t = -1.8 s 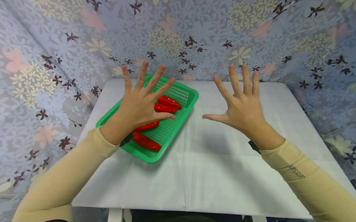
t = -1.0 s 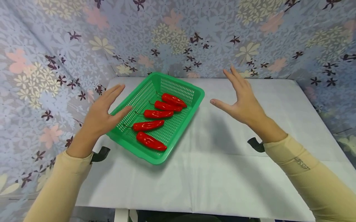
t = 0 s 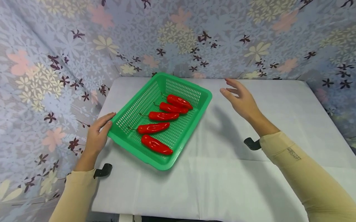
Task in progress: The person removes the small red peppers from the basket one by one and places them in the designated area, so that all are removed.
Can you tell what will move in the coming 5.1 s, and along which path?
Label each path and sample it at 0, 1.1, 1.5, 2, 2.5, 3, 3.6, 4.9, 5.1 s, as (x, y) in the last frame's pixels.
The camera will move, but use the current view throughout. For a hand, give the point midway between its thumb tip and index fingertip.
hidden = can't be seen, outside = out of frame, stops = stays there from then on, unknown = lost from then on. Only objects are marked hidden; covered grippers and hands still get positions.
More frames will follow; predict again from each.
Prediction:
right hand: (226, 84) (188, 84) (180, 90) (176, 98) (176, 101) stops

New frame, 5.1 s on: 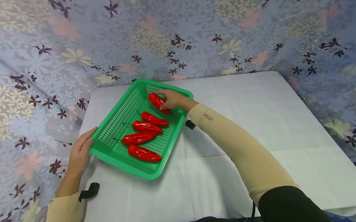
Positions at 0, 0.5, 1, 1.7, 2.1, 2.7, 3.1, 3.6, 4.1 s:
small red pepper: (159, 103) (158, 98) (169, 84) (211, 84) (219, 94) (221, 108) stops
right hand: (162, 101) (161, 94) (174, 81) (214, 80) (222, 90) (225, 104) (225, 103) (229, 92) unknown

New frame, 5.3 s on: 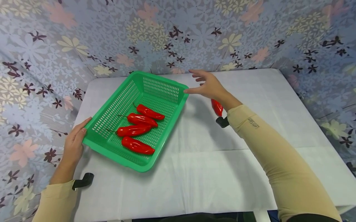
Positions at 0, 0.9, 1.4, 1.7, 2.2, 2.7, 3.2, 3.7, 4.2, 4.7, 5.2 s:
small red pepper: (150, 112) (150, 112) (150, 112) (150, 112) (148, 112) (150, 113) (149, 110) (148, 102) (159, 93) (180, 83) (217, 82)
right hand: (191, 81) (160, 93) (152, 105) (148, 110) (149, 114) (151, 116) (149, 113) (146, 102) (157, 92) (179, 81) (215, 79)

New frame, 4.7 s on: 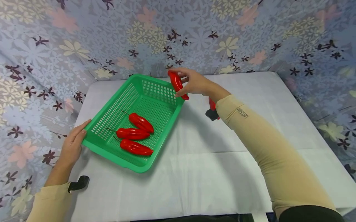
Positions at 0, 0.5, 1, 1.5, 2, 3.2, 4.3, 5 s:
small red pepper: (178, 84) (214, 84) (230, 93) (230, 105) stops
right hand: (177, 83) (212, 81) (229, 90) (229, 103) (230, 95) (197, 83) (146, 102) (139, 121)

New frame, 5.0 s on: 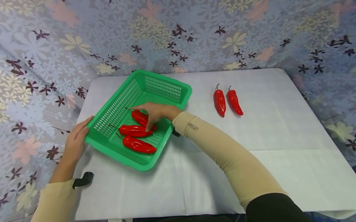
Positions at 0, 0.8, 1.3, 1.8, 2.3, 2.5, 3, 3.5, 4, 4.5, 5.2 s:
small red pepper: (142, 120) (143, 123) (143, 123) (141, 116) (147, 102) (156, 95) (190, 85) (230, 86) (250, 93) (249, 105) (251, 104)
right hand: (143, 120) (142, 122) (142, 121) (141, 113) (147, 98) (155, 89) (189, 78) (229, 79) (249, 86) (249, 99) (257, 85)

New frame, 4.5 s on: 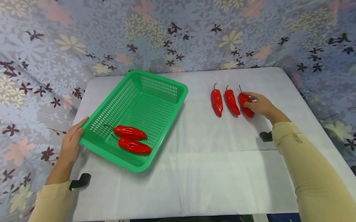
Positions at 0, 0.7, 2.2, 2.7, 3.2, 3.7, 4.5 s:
right hand: (247, 98) (254, 84) (202, 71) (176, 79) (148, 97) (136, 114) (132, 130)

